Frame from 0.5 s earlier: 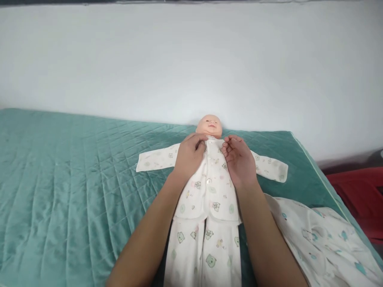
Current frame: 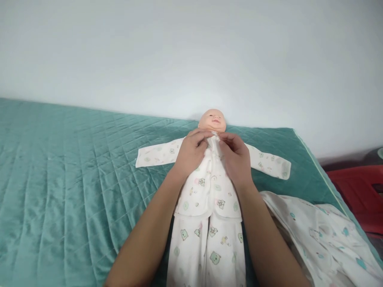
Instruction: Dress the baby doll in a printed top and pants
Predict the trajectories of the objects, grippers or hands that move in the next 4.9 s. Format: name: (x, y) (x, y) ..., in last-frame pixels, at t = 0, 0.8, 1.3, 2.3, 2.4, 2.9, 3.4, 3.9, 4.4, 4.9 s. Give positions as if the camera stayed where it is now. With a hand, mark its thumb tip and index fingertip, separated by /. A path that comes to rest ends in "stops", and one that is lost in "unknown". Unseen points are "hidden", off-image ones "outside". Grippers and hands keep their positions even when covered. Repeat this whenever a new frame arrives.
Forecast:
left hand: (204, 141)/(216, 137) (205, 140)/(217, 138) (204, 141)/(218, 139) (213, 157)/(218, 153) (213, 157)/(218, 153) (214, 158)/(216, 155) (220, 163)/(220, 165) (216, 177)/(218, 176) (214, 178)/(219, 178) (214, 181)/(218, 179)
right hand: (221, 142)/(220, 136) (226, 145)/(221, 139) (222, 147)/(214, 142) (222, 171)/(216, 161) (222, 169)/(216, 159) (221, 169)/(214, 157) (235, 163)/(236, 164) (222, 172)/(225, 172) (220, 180)/(218, 180) (219, 180)/(219, 182)

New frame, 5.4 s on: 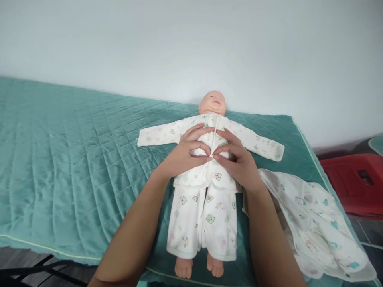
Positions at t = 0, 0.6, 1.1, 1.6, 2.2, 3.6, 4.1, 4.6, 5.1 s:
left hand: (211, 158)/(210, 159) (207, 156)/(207, 159) (210, 156)/(210, 158) (211, 155)/(212, 155) (212, 158)/(215, 154) (214, 163)/(208, 165) (213, 166)/(209, 167) (214, 163)/(208, 163) (215, 162)/(207, 149)
right hand: (215, 156)/(214, 156) (216, 157)/(215, 157) (215, 157)/(214, 158) (212, 156)/(217, 155) (215, 155)/(219, 153) (212, 160)/(218, 149) (210, 162)/(216, 144) (211, 159)/(215, 144) (213, 157)/(220, 139)

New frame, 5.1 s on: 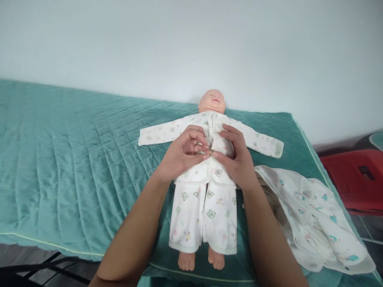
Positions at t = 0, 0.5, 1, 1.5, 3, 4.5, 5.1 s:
white printed baby top: (209, 148) (208, 149) (208, 148) (210, 149) (214, 149) (176, 146) (175, 156)
white garment with teal prints: (310, 216) (310, 216) (310, 216) (310, 216) (310, 216) (349, 224) (333, 207)
left hand: (214, 158)/(206, 147) (209, 162)/(198, 151) (209, 169)/(198, 156) (213, 174)/(200, 158) (216, 152)/(215, 146) (147, 137)/(151, 131) (174, 132)/(180, 121)
right hand: (212, 154)/(219, 136) (213, 157)/(217, 137) (210, 166)/(215, 136) (211, 174)/(212, 138) (240, 145)/(243, 150) (269, 180)/(275, 167) (186, 128)/(184, 121)

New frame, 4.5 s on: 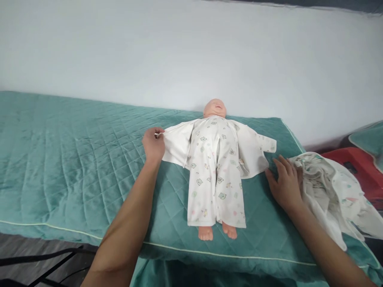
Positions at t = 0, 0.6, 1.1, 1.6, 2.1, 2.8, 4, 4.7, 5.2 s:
baby doll: (215, 155) (216, 154) (217, 155) (218, 156) (223, 155) (221, 156) (216, 153) (212, 155) (211, 154)
white printed baby top: (186, 145) (184, 154) (182, 151) (181, 151) (186, 150) (187, 152) (247, 148) (249, 151) (249, 152)
white garment with teal prints: (330, 194) (315, 192) stops
left hand: (162, 137)/(165, 133) (184, 133)/(189, 124) (178, 131)/(182, 125) (179, 131)/(182, 127) (170, 136)/(178, 130) (184, 136)/(183, 125) (181, 137)/(179, 128) (236, 135)/(236, 135) (244, 130)/(241, 133)
right hand: (267, 170)/(272, 160) (196, 129)/(194, 124) (187, 131)/(186, 125) (186, 136)/(185, 128) (196, 128)/(196, 124) (191, 130)/(191, 127) (247, 135)/(244, 128) (244, 132)/(244, 131) (245, 132)/(244, 131)

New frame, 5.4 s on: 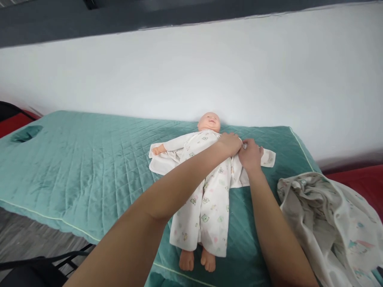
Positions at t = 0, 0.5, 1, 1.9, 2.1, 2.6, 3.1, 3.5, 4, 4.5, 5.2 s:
baby doll: (205, 167) (200, 163) (200, 163) (195, 166) stops
white printed baby pants: (202, 197) (202, 197) (202, 197) (202, 197) (202, 197) (202, 197) (193, 191) (192, 194) (189, 202) stops
left hand: (236, 147)/(237, 147) (223, 142)/(229, 140) (231, 145)/(234, 141) (230, 145)/(232, 138) (233, 149)/(234, 143) (191, 141)/(192, 133) (196, 142)/(196, 134) (195, 143)/(197, 141) (192, 149)/(199, 150) (197, 151)/(194, 157) (193, 145)/(188, 158)
right hand: (240, 144)/(241, 143) (246, 144)/(245, 143) (245, 143)/(245, 143) (257, 142)/(261, 141) (257, 142)/(259, 138) (215, 147)/(217, 137) (209, 150)/(211, 137) (205, 153)/(210, 137) (201, 156)/(201, 150) (203, 159)/(212, 172) (201, 156)/(213, 169)

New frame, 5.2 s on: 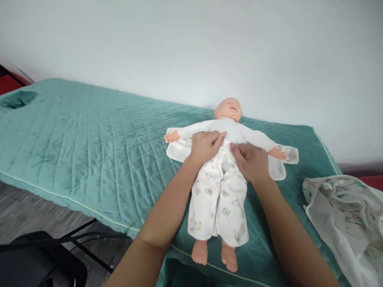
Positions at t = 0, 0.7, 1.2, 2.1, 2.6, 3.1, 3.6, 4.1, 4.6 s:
white printed baby pants: (220, 192) (221, 193) (221, 194) (220, 196) (220, 194) (221, 195) (225, 190) (221, 178) (221, 181)
left hand: (225, 133)/(214, 146) (208, 143)/(199, 158) (208, 149)/(199, 164) (205, 148)/(201, 162) (204, 147)/(200, 161) (202, 165)/(199, 172) (217, 171)/(212, 160) (215, 154)/(213, 148) (214, 162)/(210, 161)
right hand: (232, 145)/(242, 160) (239, 146)/(241, 160) (242, 147)/(245, 161) (245, 167)/(253, 185) (241, 170)/(250, 182) (236, 179)/(244, 180) (240, 178)/(242, 165) (231, 168)/(242, 170) (233, 165)/(241, 171)

